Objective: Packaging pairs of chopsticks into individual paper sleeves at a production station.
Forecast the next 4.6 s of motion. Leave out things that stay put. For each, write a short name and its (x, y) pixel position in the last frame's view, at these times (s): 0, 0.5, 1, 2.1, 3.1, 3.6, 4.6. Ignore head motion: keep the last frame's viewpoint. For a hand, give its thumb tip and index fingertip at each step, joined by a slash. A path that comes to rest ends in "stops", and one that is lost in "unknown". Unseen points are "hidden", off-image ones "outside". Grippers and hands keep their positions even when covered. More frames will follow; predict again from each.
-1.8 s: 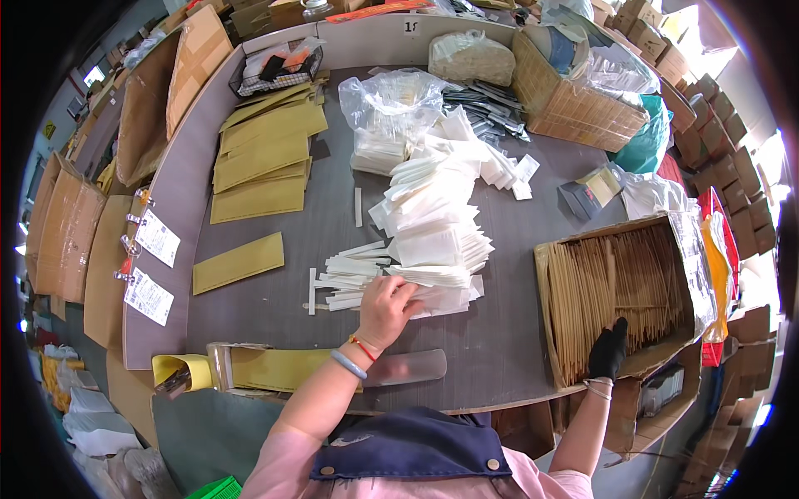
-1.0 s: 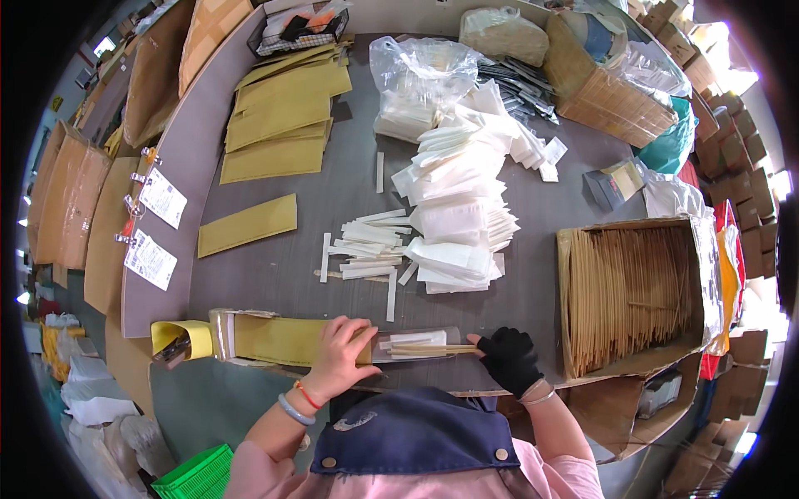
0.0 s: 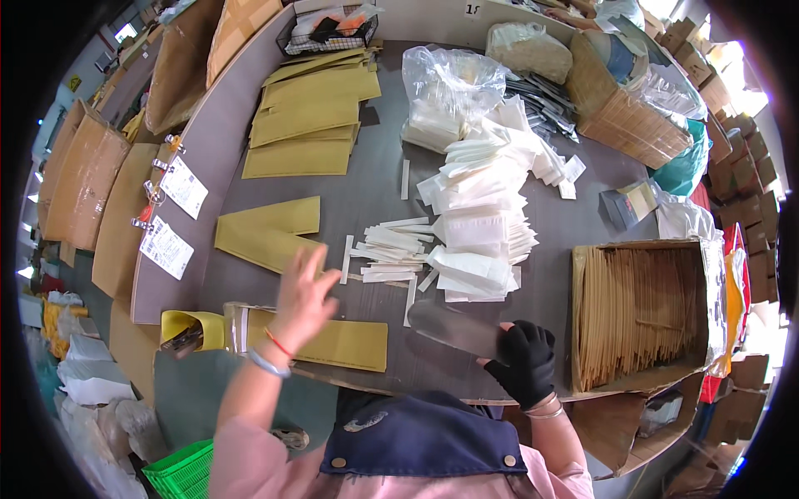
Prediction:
shiny flat insertion guide: (459, 332) (422, 355) (430, 352) (430, 352) (430, 352) (454, 332) (416, 351)
kraft paper sleeve: (325, 343) (310, 341) (321, 341) (313, 342) (333, 341) (266, 229) (266, 229)
kraft paper sleeve: hidden hidden hidden hidden hidden (326, 342) (306, 338)
left hand: (344, 306)/(345, 283) (389, 348)/(358, 303) (377, 285)/(375, 283) (407, 358)/(408, 353) (409, 370)/(425, 337) (346, 307)/(343, 281) (385, 314)/(376, 287)
right hand: (484, 363)/(504, 329) (429, 376)/(440, 339) (586, 334)/(601, 325) (548, 343)/(546, 336) (428, 365)/(434, 337) (484, 363)/(502, 329) (440, 359)/(451, 321)

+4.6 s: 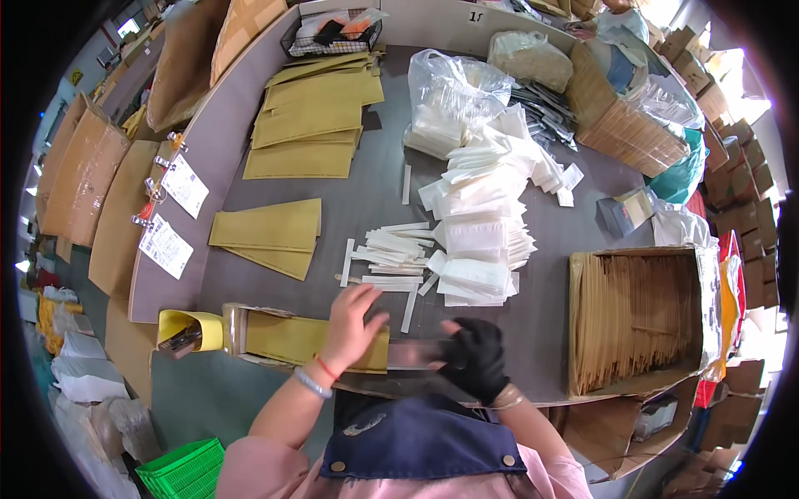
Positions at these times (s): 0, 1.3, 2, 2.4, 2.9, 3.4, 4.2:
shiny flat insertion guide: (416, 354) (447, 357) stops
kraft paper sleeve: (306, 341) (312, 342) (311, 342) (312, 344) (336, 346) stops
pair of wooden chopsticks: hidden (622, 311) (460, 351) (432, 361) (431, 358) (430, 355) (507, 365)
folded white napkin: hidden (428, 341) (425, 359) (411, 356) (425, 353) (429, 352) (431, 350)
left hand: (385, 318)/(376, 290) (406, 343)/(402, 342) (401, 366)/(400, 357) (396, 381)/(397, 341) (411, 381)/(418, 339) (415, 379)/(430, 347) (401, 377)/(415, 347)
right hand: (439, 362)/(451, 326) (614, 348)/(612, 347) (505, 363)/(503, 350) (474, 367)/(469, 357) (465, 352)/(469, 340) (433, 366)/(435, 357) (536, 341)/(524, 339)

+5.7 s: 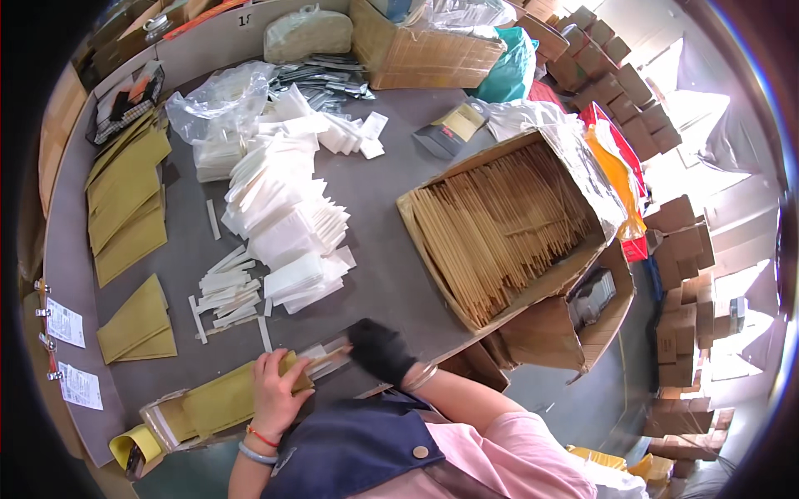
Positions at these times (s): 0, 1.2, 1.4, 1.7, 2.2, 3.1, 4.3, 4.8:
shiny flat insertion guide: (332, 353) (316, 357) (313, 364) (307, 367) (275, 378) (303, 366) stops
kraft paper sleeve: (237, 394) (139, 328) stops
white wrapped toothpick: hidden hidden hidden hidden hidden (205, 328) (216, 331) (223, 330)
left hand: (311, 397)/(305, 360) (257, 386)/(220, 358) (258, 387)/(220, 359) (263, 386)/(219, 356) (261, 390)/(225, 356) (198, 343)/(197, 347) (213, 342)/(211, 349) (219, 344)/(217, 348)
right hand: (345, 359)/(338, 346) (350, 371)/(345, 337) (347, 376)/(340, 342) (342, 379)/(333, 344) (295, 396)/(285, 362) (528, 231)/(529, 224) (430, 249)/(465, 221) (479, 230)/(506, 208)

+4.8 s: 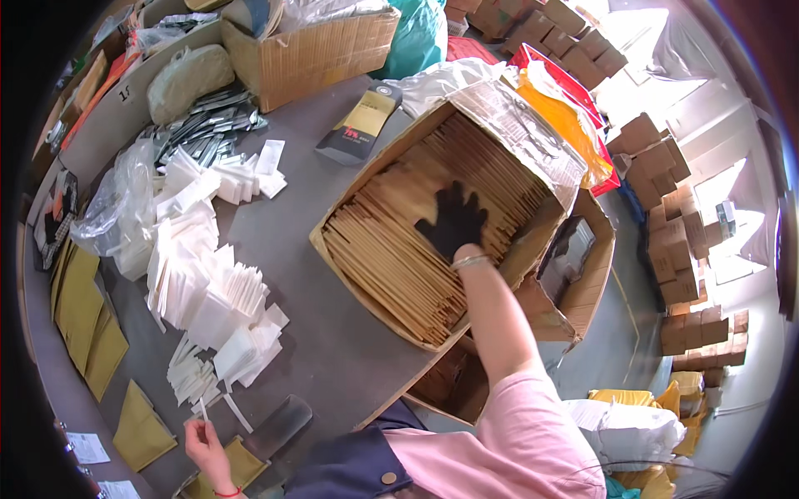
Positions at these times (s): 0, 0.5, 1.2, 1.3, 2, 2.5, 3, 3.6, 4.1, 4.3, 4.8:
pair of wooden chopsticks: hidden hidden hidden hidden hidden hidden hidden (303, 342) (283, 343) stops
white wrapped toothpick: (204, 410) (200, 415) (214, 420) (214, 420) (218, 423) (220, 423) (239, 400) hidden hidden hidden hidden
left hand: (204, 424)/(205, 429) (200, 426)/(202, 431) (213, 433)/(212, 434) (211, 434)/(210, 436) (214, 437)/(213, 440) (217, 439)/(215, 442) (237, 408)/(231, 411) (240, 375)/(231, 374) (233, 377)/(226, 376) stops
right hand: (414, 229)/(440, 193) (461, 208)/(471, 185) (449, 205)/(450, 197) (449, 202)/(450, 194) (384, 262)/(402, 224) (432, 253)/(441, 236) (453, 241)/(459, 229) (330, 364)/(327, 356) (324, 363)/(320, 355) stops

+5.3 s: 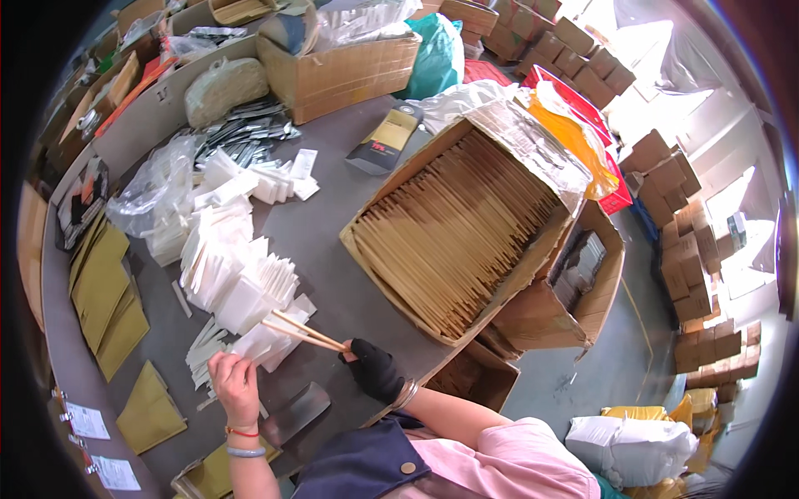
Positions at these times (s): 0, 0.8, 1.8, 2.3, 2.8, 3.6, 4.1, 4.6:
shiny flat insertion guide: (296, 414) (296, 414) (296, 414) (304, 417) (281, 399) (263, 428) stops
kraft paper sleeve: (215, 474) (215, 474) (226, 462) (227, 462) (138, 439) stops
pair of wooden chopsticks: (307, 332) (324, 350) (319, 409) hidden hidden hidden hidden hidden
folded white napkin: (260, 342) (287, 402) (307, 408) hidden hidden hidden hidden hidden
left hand: (252, 366)/(248, 362) (292, 431)/(287, 430) (313, 444)/(281, 413) (312, 442)/(298, 412) (220, 425)/(202, 410) (273, 405)/(254, 399) (258, 388)/(252, 391) (258, 356)/(256, 358)
right hand: (345, 356)/(344, 348) (361, 350)/(358, 345) (348, 388)/(339, 385) (337, 418)/(315, 389) (362, 384)/(342, 351) (348, 372)/(335, 345) (473, 261)/(478, 257) (475, 263)/(474, 258)

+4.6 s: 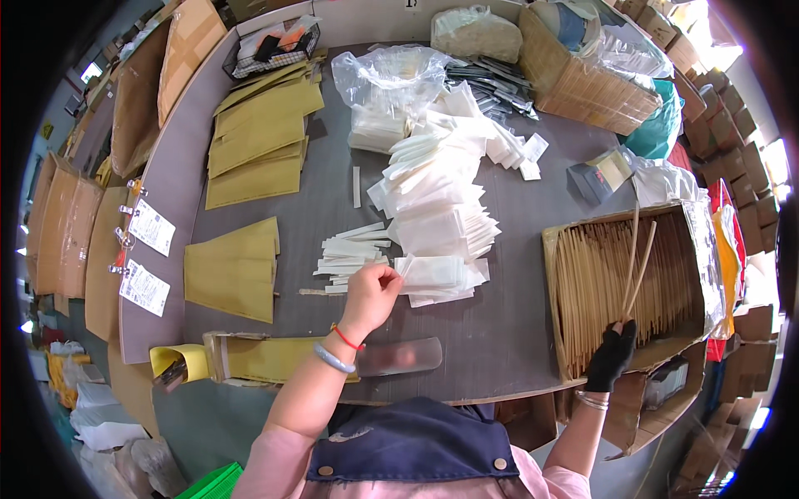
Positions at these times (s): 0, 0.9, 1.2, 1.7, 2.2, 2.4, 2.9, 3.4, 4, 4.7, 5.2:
shiny flat insertion guide: (396, 358) (396, 358) (396, 358) (397, 341) (405, 359) (374, 359) (400, 353) stops
kraft paper sleeve: (285, 361) (288, 359) (305, 360) (272, 328) (229, 297) stops
kraft paper sleeve: hidden hidden hidden (255, 361) (280, 357) (280, 354) (286, 355) (286, 355) (286, 355) (294, 355) (282, 351)
pair of wooden chopsticks: (637, 268) (420, 360) (416, 352) hidden hidden hidden hidden hidden hidden hidden hidden
pair of wooden chopsticks: hidden hidden hidden hidden hidden hidden hidden hidden (487, 313) (411, 348) hidden
folded white napkin: (427, 272) (402, 358) (400, 356) hidden hidden hidden hidden hidden hidden hidden hidden
folded white napkin: hidden hidden hidden hidden hidden hidden (438, 274) (438, 276) (423, 302) (392, 356) hidden
left hand: (400, 282)/(395, 282) (363, 385)/(358, 345) (385, 383)/(382, 342) (347, 347)/(355, 342) (364, 360)/(325, 319) (364, 359)/(330, 317) (353, 291)/(351, 290) (413, 282)/(411, 277) (402, 326)/(400, 322) (387, 380)/(384, 336) (364, 369)/(376, 354)
right hand: (616, 325)/(616, 321) (478, 357)/(461, 348) (454, 354)/(447, 346) (446, 368)/(455, 329) (454, 378)/(459, 340) (401, 379)/(402, 344) (601, 319)/(610, 312) (611, 322)/(616, 323) (526, 330)/(522, 325) (453, 351)/(449, 340) (427, 372)/(433, 332)

